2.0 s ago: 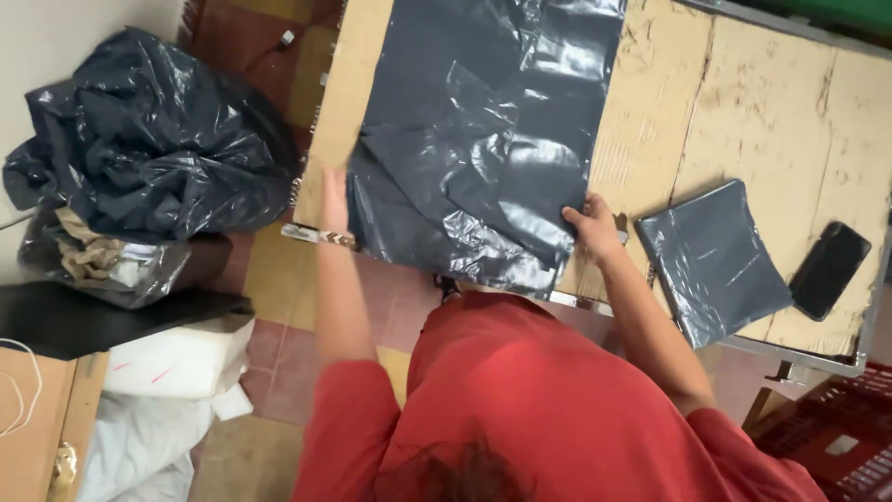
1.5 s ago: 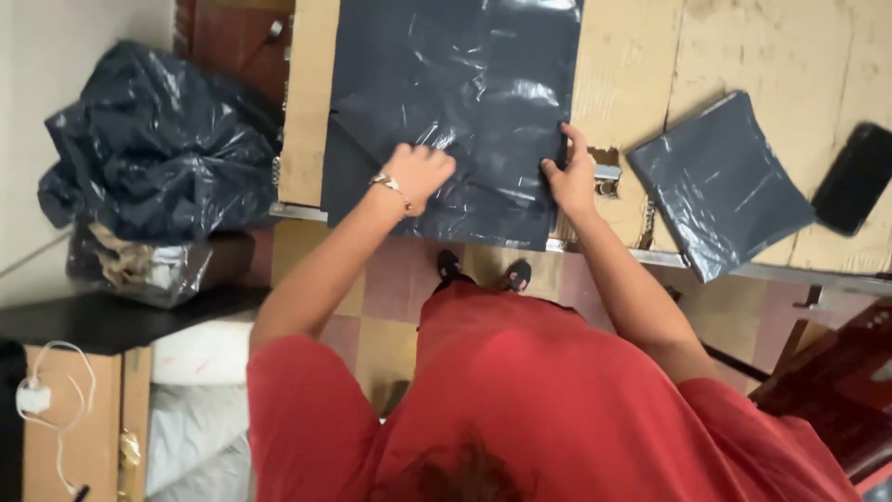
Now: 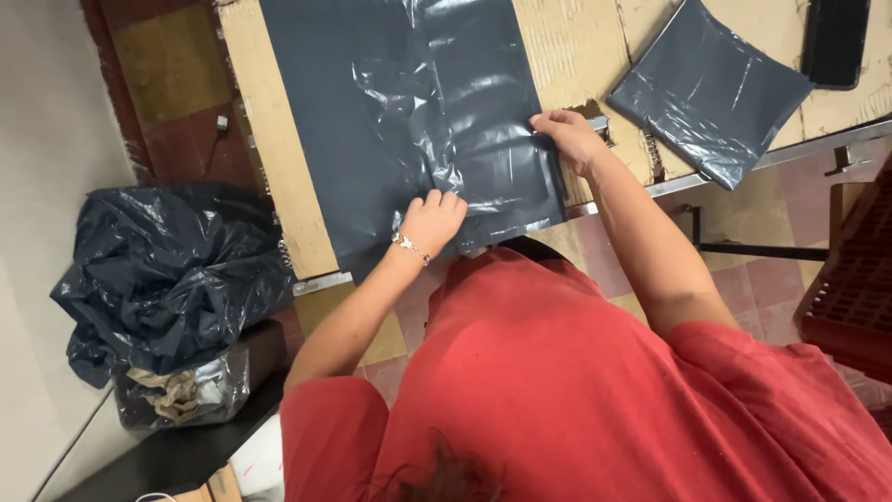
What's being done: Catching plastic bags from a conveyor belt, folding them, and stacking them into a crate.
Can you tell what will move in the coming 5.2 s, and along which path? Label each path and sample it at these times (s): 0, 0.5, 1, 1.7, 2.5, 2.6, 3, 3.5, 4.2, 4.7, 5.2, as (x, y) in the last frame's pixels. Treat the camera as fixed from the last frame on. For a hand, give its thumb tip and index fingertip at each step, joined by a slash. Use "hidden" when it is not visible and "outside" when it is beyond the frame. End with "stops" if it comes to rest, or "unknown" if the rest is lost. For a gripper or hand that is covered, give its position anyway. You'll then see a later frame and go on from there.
dark gray plastic bag: (411, 112) (410, 98) (412, 76) (422, 90) (469, 140) (478, 134) (422, 64) (424, 48) (439, 113) (445, 114) (458, 139)
left hand: (459, 205)/(455, 207) (474, 245)/(461, 209) (415, 235)/(361, 198) (337, 213)/(330, 187) (324, 276)/(339, 265) (282, 197)/(302, 198) (308, 71)/(307, 88) (335, 58)/(305, 44) (297, 98)/(333, 102) (365, 157)/(337, 139) (469, 209)/(461, 214)
right hand: (529, 121)/(531, 122) (512, 130)/(516, 89) (502, 66)/(503, 58) (509, 75)/(497, 60) (751, 159)/(734, 146) (712, 70)/(701, 58) outside outside (530, 79)/(530, 73) (569, 148)/(540, 117) (467, 233)/(457, 217)

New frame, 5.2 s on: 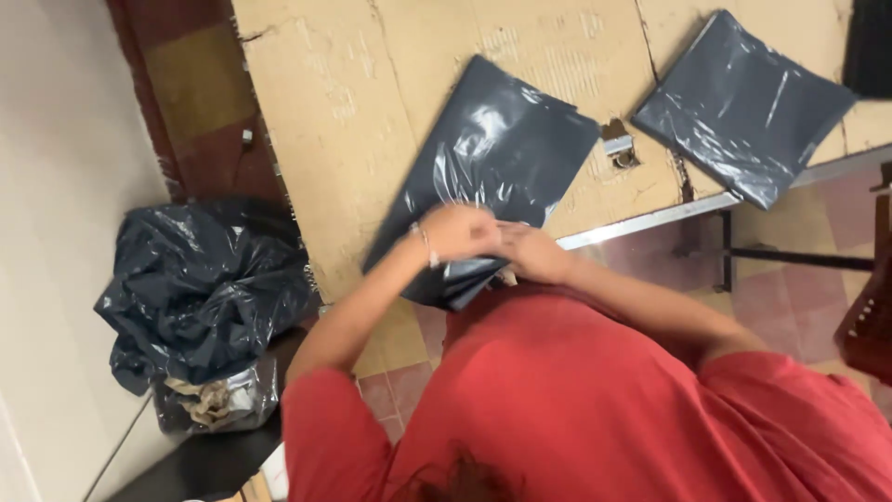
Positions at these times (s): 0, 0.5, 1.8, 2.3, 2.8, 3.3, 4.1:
dark gray plastic bag: (481, 170) (518, 152) (742, 103) outside outside outside outside
left hand: (493, 239)/(484, 244) (454, 153)/(430, 158) (671, 71)/(636, 55) outside outside outside outside
right hand: (492, 264)/(480, 247) (556, 180)/(553, 186) (785, 145)/(837, 121) outside outside outside outside

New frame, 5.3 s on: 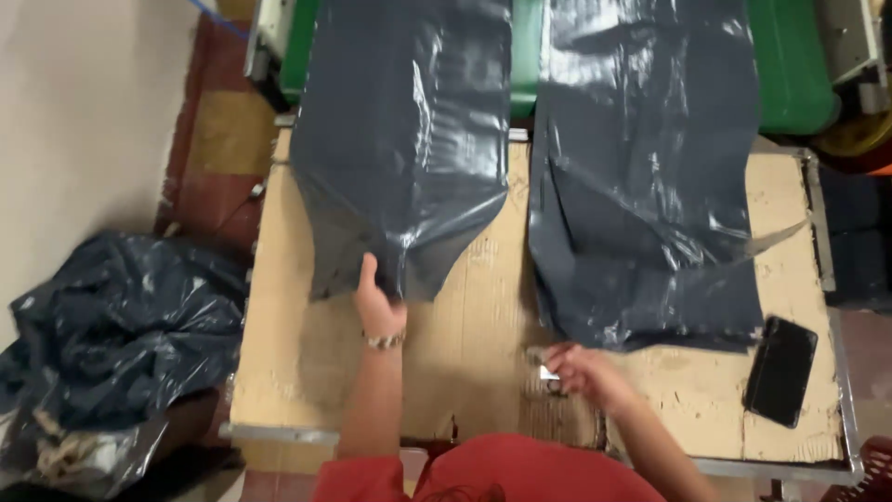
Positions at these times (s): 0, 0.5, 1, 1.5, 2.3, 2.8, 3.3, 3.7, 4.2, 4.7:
dark gray plastic bag: (404, 125) (396, 396) (403, 262) (408, 256) (413, 249) (408, 286) (411, 321) (406, 321) (415, 312) (401, 366)
left hand: (370, 244)/(377, 244) outside (312, 300)/(291, 282) (308, 357)/(304, 358) (446, 292)/(431, 251) (313, 243)/(367, 244) (320, 281)/(307, 266) (328, 276)/(303, 261) (361, 365)/(338, 319) (370, 388)/(377, 394)
right hand: (572, 342)/(571, 358) (501, 472)/(501, 463) (489, 268)/(497, 266) (517, 317)/(524, 318) (469, 172)/(474, 126) (471, 231)/(475, 225) (503, 366)/(495, 353) (450, 340)/(464, 341) (470, 294)/(483, 259) (401, 439)/(395, 432)

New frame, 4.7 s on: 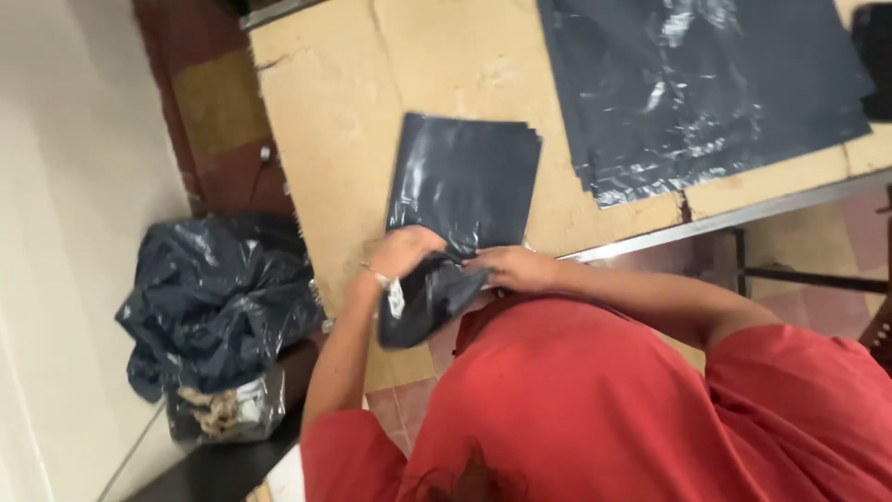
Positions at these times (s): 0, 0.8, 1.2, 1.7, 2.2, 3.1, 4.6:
dark gray plastic bag: (457, 216) (430, 212) stops
dark gray plastic bag: (697, 84) outside outside (756, 4) outside outside outside
left hand: (436, 243)/(445, 251) (569, 164)/(561, 136) (669, 147)/(659, 113) (642, 147)/(633, 156) (619, 172)/(621, 134) outside (679, 25)/outside
right hand: (482, 276)/(474, 274) (753, 48)/(785, 25) (756, 36)/outside (824, 13)/outside outside outside outside

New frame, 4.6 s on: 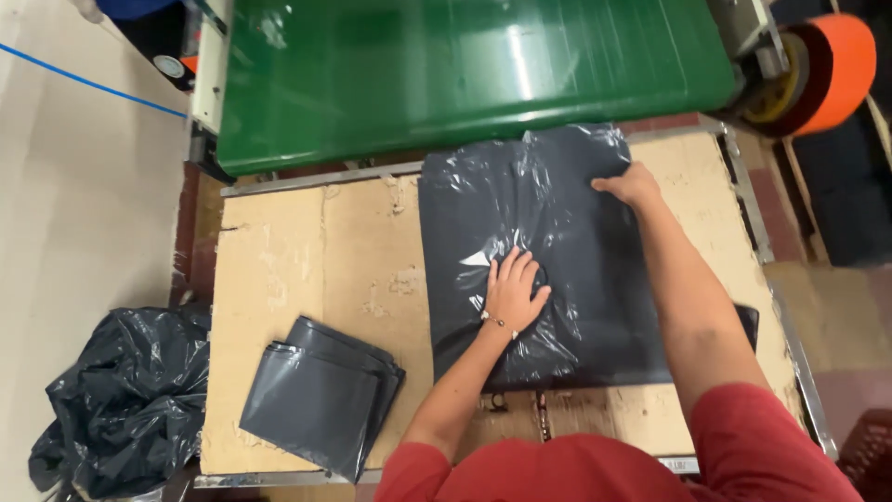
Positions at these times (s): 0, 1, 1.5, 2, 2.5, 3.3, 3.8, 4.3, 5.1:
dark gray plastic bag: (321, 397) (321, 397) (321, 397) (321, 397) (321, 397) (321, 397) (321, 397) (316, 401) (369, 370)
dark gray plastic bag: (541, 258) (544, 319) (539, 325) (536, 329) (548, 342) (591, 356) (609, 378) (572, 367) (469, 422)
left hand: (549, 290)/(537, 266) (418, 250)/(460, 254) (445, 361)/(428, 320) (447, 403)/(454, 399) (482, 433)/(473, 436) (539, 327)/(520, 315) (570, 351)/(553, 347) (367, 395)/(352, 378) (291, 358)/(279, 355)
right hand: (589, 189)/(619, 179) (649, 270)/(654, 260) (671, 371)/(643, 332) (656, 384)/(648, 383) (533, 427)/(523, 393) (620, 397)/(599, 394) (628, 412)/(638, 393) (629, 378)/(637, 372) (499, 452)/(508, 431)

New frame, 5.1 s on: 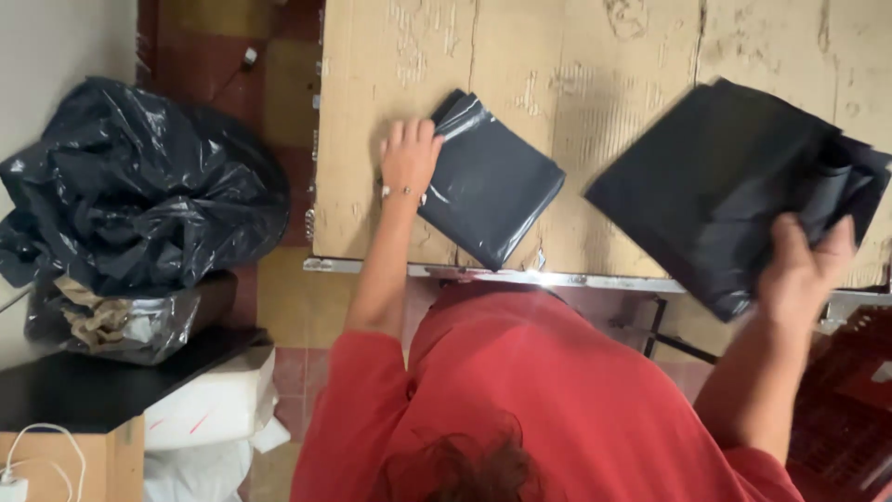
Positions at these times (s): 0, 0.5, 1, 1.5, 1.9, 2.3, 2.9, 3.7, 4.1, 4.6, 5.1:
dark gray plastic bag: (732, 192) (485, 173) (489, 172) (522, 191) (791, 272) outside hidden hidden hidden hidden hidden
dark gray plastic bag: hidden hidden hidden hidden hidden hidden outside outside (575, 120) (542, 164) (527, 187)
dark gray plastic bag: hidden hidden hidden hidden hidden hidden outside outside (804, 91) stops
left hand: (440, 134)/(425, 128) (416, 151)/(406, 140) (475, 168)/(442, 123) (510, 160)/(509, 133) (841, 307)/(857, 276) (827, 270)/(836, 264) (566, 8)/(557, 15) (508, 46)/(477, 64) (521, 209)/(497, 219) (422, 239)/(416, 230) (537, 247)/(541, 230)
right hand: (783, 215)/(806, 193) (542, 196)/(550, 182) (464, 262)/(473, 201) (548, 212)/(594, 145) (838, 309)/(849, 294) outside (826, 132)/(836, 118) (797, 86)/(763, 95) (613, 183)/(576, 198) (589, 193)/(588, 187) (607, 224)/(611, 206)

